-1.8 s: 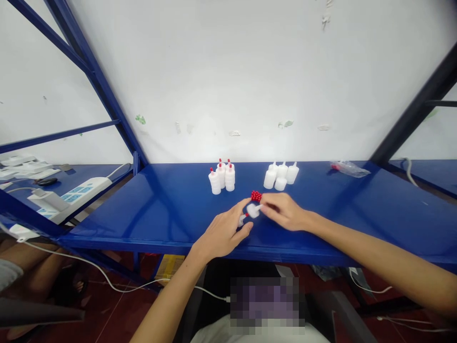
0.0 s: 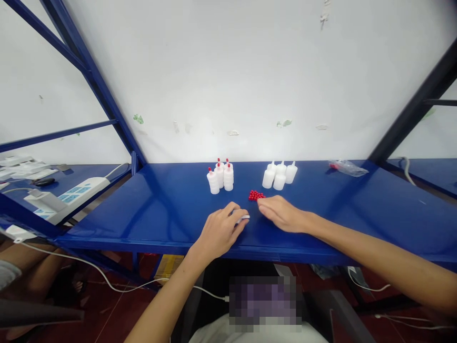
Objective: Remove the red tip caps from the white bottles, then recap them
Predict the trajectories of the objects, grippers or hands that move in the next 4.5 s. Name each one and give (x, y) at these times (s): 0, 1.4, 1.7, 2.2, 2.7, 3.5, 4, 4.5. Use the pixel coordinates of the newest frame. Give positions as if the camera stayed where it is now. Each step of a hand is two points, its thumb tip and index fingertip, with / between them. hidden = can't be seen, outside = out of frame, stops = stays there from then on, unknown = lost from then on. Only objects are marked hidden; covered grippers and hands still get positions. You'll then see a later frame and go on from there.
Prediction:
white nozzle lid: (241, 219) (248, 216) (283, 165) (281, 168) hidden hidden hidden hidden
stack of white nozzle lids with red tips: (214, 183) (214, 183) (214, 183) (209, 187) (225, 214) (241, 221) (232, 216) (233, 214)
white nozzle lid: hidden hidden hidden hidden (224, 209) (243, 220) (234, 214) (236, 211)
small red tip cap: (210, 170) (210, 170) (210, 170) (205, 173) (226, 203) (253, 219) (262, 207) (269, 198)
left hand: (248, 222)/(249, 218) (263, 221)/(255, 202) (211, 174)/(210, 175) (214, 183)/(210, 182) (232, 215)/(233, 207) (251, 223)/(245, 220) (243, 217)/(240, 215) (246, 214)/(241, 215)
right hand: (259, 209)/(268, 216) (257, 207)/(261, 212) (285, 163)/(287, 166) (283, 170)/(286, 167) (276, 182)/(278, 183) (252, 219)/(256, 221) (269, 188)/(280, 199) (271, 204)/(275, 204)

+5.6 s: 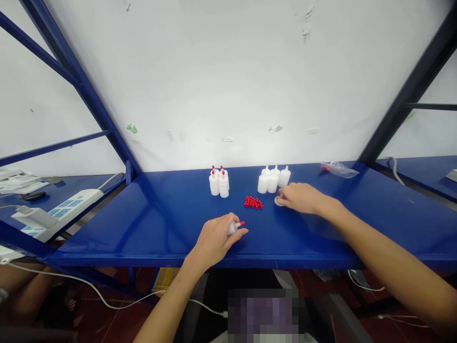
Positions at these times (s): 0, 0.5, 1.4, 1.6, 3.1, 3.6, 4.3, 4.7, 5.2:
white nozzle lid: (278, 200) (281, 189) (281, 191) (281, 191) (281, 191) hidden hidden hidden hidden
white nozzle lid: (234, 227) (235, 223) (235, 227) (236, 225) (286, 181) (285, 183) (282, 188) hidden hidden
right hand: (276, 197)/(286, 202) (283, 183)/(289, 188) (284, 180)/(285, 183) (278, 192)/(279, 194) (288, 177)/(292, 185) (266, 195)/(275, 201) (251, 214)/(264, 223) (269, 205)/(277, 208) (268, 207)/(272, 208)

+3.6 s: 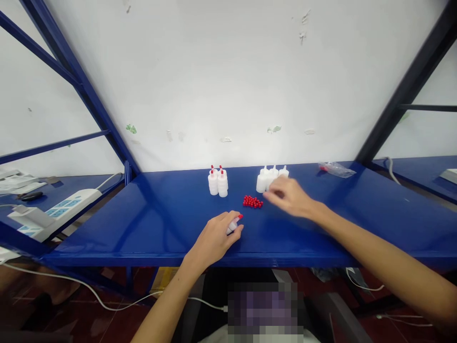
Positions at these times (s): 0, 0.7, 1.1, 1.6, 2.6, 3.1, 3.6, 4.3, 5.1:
white nozzle lid: (234, 223) (236, 224) (236, 225) (236, 225) (243, 218) (290, 175) (281, 181) (281, 179) (281, 184)
right hand: (264, 194)/(273, 200) (249, 213)/(263, 222) (268, 204)/(276, 207) (267, 207)/(270, 207) (249, 216)/(252, 220) (292, 172)/(301, 179) (280, 176)/(287, 182) (280, 175)/(283, 181) (252, 208)/(263, 213)

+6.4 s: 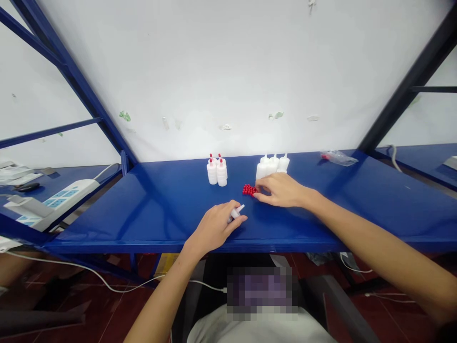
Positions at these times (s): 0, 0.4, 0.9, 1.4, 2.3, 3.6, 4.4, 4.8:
stack of white nozzle lids with red tips: (222, 174) (222, 174) (222, 174) (222, 174) (222, 174) (222, 174) (226, 179) (221, 188)
white nozzle lid: (236, 212) (241, 206) (288, 157) (283, 164) hidden hidden hidden hidden
white nozzle lid: hidden (231, 215) (233, 216) (234, 217) (235, 214) (270, 162) (282, 161) hidden
small red tip cap: (221, 160) (221, 160) (221, 160) (221, 160) (221, 160) (221, 160) (225, 165) (220, 175)
left hand: (246, 218)/(242, 214) (246, 217)/(242, 209) (241, 212)/(238, 221) (243, 215)/(238, 222) (240, 216)/(243, 212) (236, 184)/(229, 172) (227, 177)/(222, 172) (224, 187)/(221, 180)
right hand: (255, 196)/(261, 196) (247, 202)/(250, 206) (290, 149)/(292, 156) (283, 161)/(287, 167) (253, 189)/(264, 198) (272, 163)/(280, 175) (284, 153)/(288, 163) (256, 180)/(265, 189)

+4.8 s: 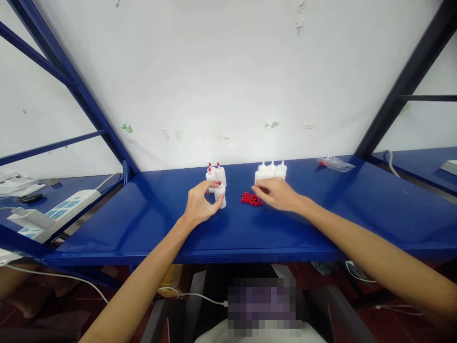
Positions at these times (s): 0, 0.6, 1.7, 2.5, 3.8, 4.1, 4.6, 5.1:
stack of white nozzle lids with red tips: (220, 196) (232, 219) (225, 217) (226, 220) (230, 223) stops
white nozzle lid: hidden (234, 218) (227, 214) (229, 217) (236, 218) (252, 192) (261, 187) (261, 189)
small red tip cap: (219, 184) (241, 213) (267, 196) (264, 201) hidden hidden hidden hidden
left hand: (224, 195)/(220, 188) (241, 221)/(240, 218) (232, 216)/(233, 213) (236, 218)/(235, 217) (242, 223)/(240, 216) (239, 218)/(236, 220) (237, 219)/(238, 218) (241, 224)/(242, 220)
right hand: (254, 188)/(263, 197) (242, 214)/(247, 215) (268, 199)/(266, 200) (270, 204)/(270, 204) (242, 215)/(252, 218) (255, 192)/(264, 201) (263, 186)/(269, 193) (241, 221)/(244, 221)

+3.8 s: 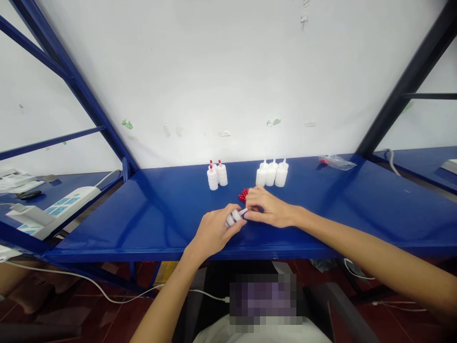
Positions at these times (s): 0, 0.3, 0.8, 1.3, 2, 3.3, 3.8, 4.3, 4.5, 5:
white nozzle lid: (238, 215) (254, 190) (263, 185) (263, 187) (263, 187) (263, 187) (263, 187) (263, 187) (263, 187) hidden
white nozzle lid: hidden (231, 218) (232, 217) (235, 219) (235, 217) (235, 218) (265, 174) (263, 181) (264, 183) hidden
left hand: (244, 220)/(242, 214) (241, 216)/(237, 218) (239, 217)/(239, 215) (243, 222)/(244, 218) (240, 220)/(242, 209) (244, 221)/(242, 216) (235, 213)/(229, 226) (236, 214)/(239, 212) (243, 220)/(242, 213) (241, 220)/(244, 210)
right hand: (244, 212)/(254, 216) (257, 189)/(265, 199) (264, 184)/(270, 191) (242, 218)/(245, 219) (257, 193)/(268, 198) (250, 205)/(254, 207) (269, 175)/(268, 176) (263, 180)/(263, 180) (246, 209)/(246, 206) (256, 194)/(263, 201)

